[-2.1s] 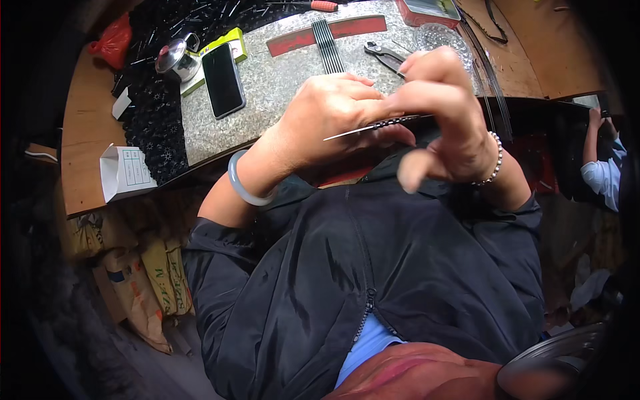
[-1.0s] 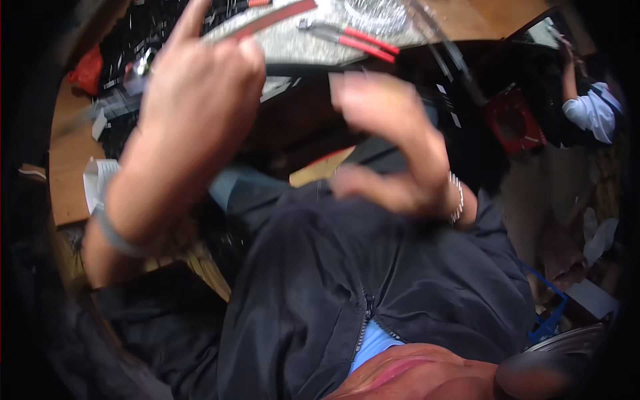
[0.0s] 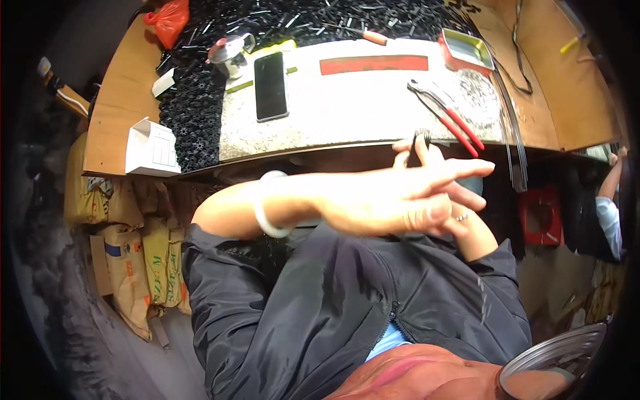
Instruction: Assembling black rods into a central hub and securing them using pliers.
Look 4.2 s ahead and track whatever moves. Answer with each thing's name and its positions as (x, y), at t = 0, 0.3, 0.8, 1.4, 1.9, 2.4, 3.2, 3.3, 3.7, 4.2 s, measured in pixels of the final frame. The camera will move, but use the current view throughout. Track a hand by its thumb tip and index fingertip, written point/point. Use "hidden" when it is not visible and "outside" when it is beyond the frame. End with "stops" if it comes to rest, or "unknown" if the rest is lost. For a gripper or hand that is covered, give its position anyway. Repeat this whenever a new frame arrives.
bundle of black umbrella ribs: (424, 145) (399, 220) (403, 216) (406, 221) (397, 242) (394, 247) (394, 245) stops
large black plastic hub: hidden hidden hidden (316, 19) (327, 145) (350, 144) (353, 139) (352, 140) (354, 146) (345, 158)
slim black plastic hub: hidden hidden hidden hidden (344, 141) (372, 146) (380, 139) (380, 140) (385, 144) (391, 145)
left hand: (450, 208)/(482, 169) (292, 44)/(287, 35) (297, 32)/(293, 25) (333, 17)/(327, 24) (345, 134)/(363, 132) (369, 143)/(382, 145) (379, 142)/(390, 139) (378, 141)/(390, 141) (384, 149)/(395, 143) (376, 157)/(386, 142)
right hand: (420, 154)/(401, 160) (420, 147)/(398, 161) (428, 142)/(406, 156) (430, 150)/(407, 161) (406, 179)/(398, 181) (397, 185)/(388, 185) (395, 182)/(385, 184) stops

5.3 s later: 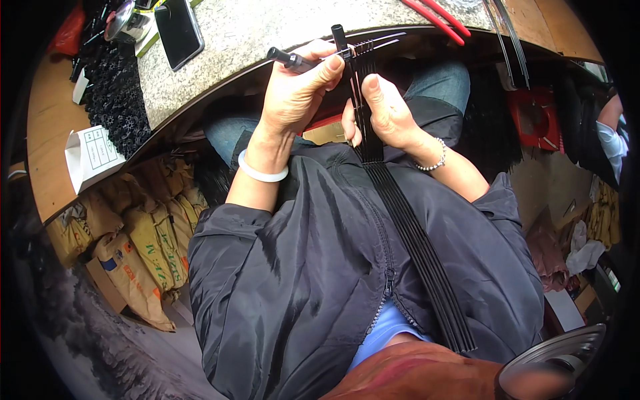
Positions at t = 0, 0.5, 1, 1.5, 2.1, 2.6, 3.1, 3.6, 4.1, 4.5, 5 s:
bundle of black umbrella ribs: (374, 165) (375, 165) (376, 164) (373, 164) (373, 162) (373, 161) (374, 163) (368, 160) (362, 53) (341, 30) (319, 59)
large black plastic hub: (290, 60) (288, 54) (267, 44) (331, 17) (338, 16) (333, 12) (346, 22) (362, 30) outside outside outside
left hand: (338, 61)/(342, 46) (332, 58)/(338, 47) (306, 36)/(310, 25) (290, 22)/(318, 3) (326, 14)/(346, 14) (342, 28)/(353, 25) (364, 71)/(361, 24) (353, 76)/(365, 50) (310, 12)/(361, 8) (304, 28)/outside (315, 17)/(310, 1)
right hand: (371, 78)/(340, 92) (372, 67)/(339, 105) (365, 63)/(350, 112) (364, 65)/(348, 111) unknown

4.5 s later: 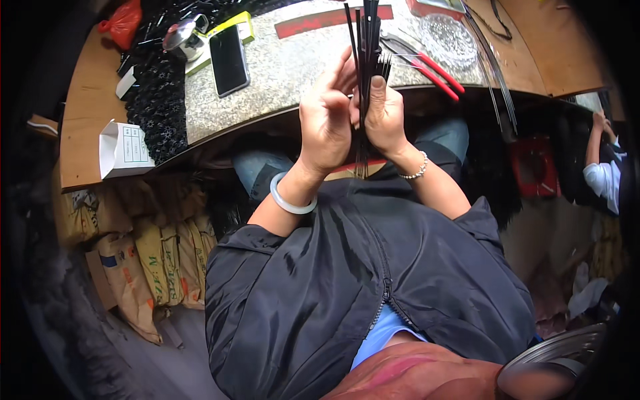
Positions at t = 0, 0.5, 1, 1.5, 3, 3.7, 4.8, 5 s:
bundle of black umbrella ribs: (364, 90) (346, 110) (349, 109) (349, 112) (350, 113) (347, 117) (331, 104) (311, 106)
large black plastic hub: (372, 25) (348, 51) (343, 52) (342, 58) (340, 59) (331, 62) (326, 63) (307, 69)
left hand: (343, 87)/(345, 45) (347, 78)/(344, 65) (348, 76)/(347, 60) (344, 77)/(343, 60) (344, 79)/(338, 60) (335, 88)/(333, 61) (368, 106)/(368, 93) (344, 90)/(346, 77)
right hand: (379, 81)/(356, 106) (359, 100)/(356, 95) (355, 92)/(346, 89) (353, 92)/(346, 88) (353, 92)/(345, 89) (355, 91)/(343, 84) (318, 128)/(323, 114) (313, 158)/(319, 131)

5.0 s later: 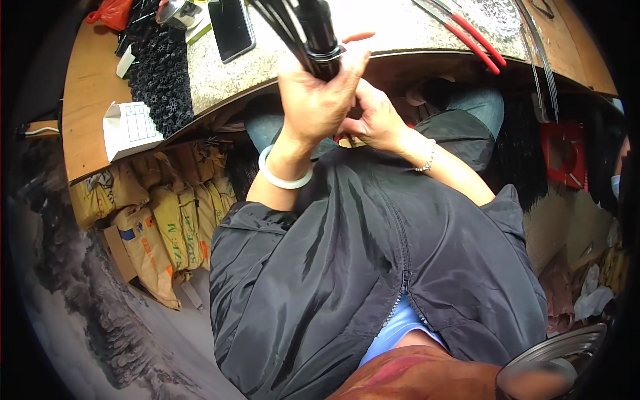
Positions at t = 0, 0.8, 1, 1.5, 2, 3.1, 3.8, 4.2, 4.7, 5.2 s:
bundle of black umbrella ribs: (324, 68) (326, 64) (332, 62) (291, 55) (294, 49) (312, 62) (319, 67) (320, 68) (329, 69) (329, 55)
large black plastic hub: (317, 26) (302, 20) (310, 19) (251, 26) (267, 12) (290, 22) (298, 24) (299, 24) (315, 27) (315, 11)
red-handled pliers: (458, 28) (458, 28) (458, 28) (449, 18) (433, 45) (420, 115) (421, 118) (421, 101) (426, 90) (461, 48)
left hand: (363, 50)/(364, 34) (360, 39)/(369, 25) (369, 38)/(374, 30) (344, 25)/(342, 1) (329, 20)/(330, 2) (355, 33)/(359, 15) (359, 53)/(365, 35) (363, 51)/(371, 29) (367, 60)/(381, 33) (378, 38)/(383, 34)
right hand: (329, 126)/(335, 95) (370, 64)/(380, 53) (372, 65)/(393, 61) (459, 40)/(473, 37) (462, 83)/(461, 52) (458, 197)/(446, 163) (457, 203)/(427, 162) (444, 161)/(425, 110) (456, 125)/(431, 94) (460, 97)/(456, 80)

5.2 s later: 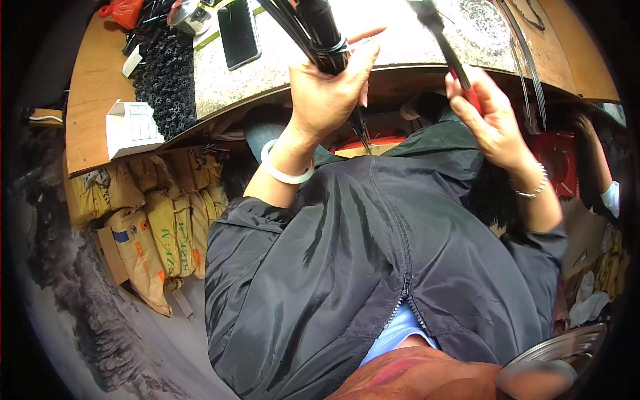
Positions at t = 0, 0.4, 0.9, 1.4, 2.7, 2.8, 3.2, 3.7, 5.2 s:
bundle of black umbrella ribs: (331, 64) (358, 75) (366, 77) (318, 61) (330, 72) (338, 73) (338, 72) (320, 67) (357, 72)
large black plastic hub: (320, 23) (354, 33) (363, 34) (303, 23) (319, 30) (329, 32) (330, 31) (300, 32) (354, 32)
red-handled pliers: (450, 58) (440, 40) (447, 35) (443, 65) (423, 95) (426, 126) (420, 101) (464, 30) (463, 78)
left hand: (376, 50)/(380, 46) (402, 61)/(401, 48) (407, 78)/(414, 61) (352, 35)/(363, 26) (373, 50)/(373, 24) (378, 49)/(379, 26) (377, 51)/(380, 30) (360, 39)/(362, 20) (395, 53)/(399, 38)
right hand: (450, 105)/(446, 89) (382, 82)/(388, 39) (393, 79)/(400, 55) (466, 100)/(465, 77) (448, 145)/(441, 101) (449, 180)/(431, 146) (439, 133)/(416, 92) (472, 46)/(471, 39) (440, 34)/(449, 23)

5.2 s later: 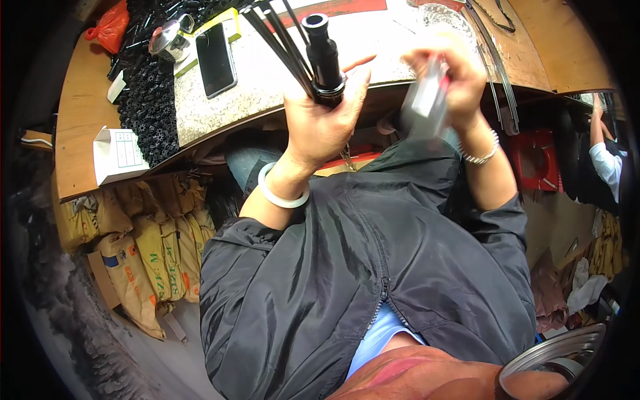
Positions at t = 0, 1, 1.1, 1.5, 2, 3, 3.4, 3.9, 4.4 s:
bundle of black umbrella ribs: (326, 99) (318, 109) (316, 109) (313, 109) (301, 99) (280, 90) (272, 90) (203, 122) (425, 155)
large black plastic hub: (323, 60) (307, 68) (306, 68) (300, 68) (286, 58) (264, 54) (267, 48) (167, 106) hidden
red-handled pliers: (428, 95) (360, 176) (359, 175) (349, 173) (370, 55) (342, 118) (354, 99) (356, 61) (348, 67)
left hand: (361, 78)/(365, 62) (359, 97)/(362, 69) (357, 95)/(360, 66) (353, 95)/(356, 68) (337, 83)/(344, 69) (318, 63)/(324, 41) (297, 69)/(306, 44) (214, 80)/(223, 56) (335, 154)/(366, 162)
right hand: (405, 55)/(414, 43) (339, 108)/(352, 93) (339, 106)/(352, 91) (334, 106)/(346, 90) (325, 84)/(325, 46) (385, 129)/(374, 134) (390, 109)/(390, 95) (372, 103)/(367, 80) (476, 156)/(432, 147)

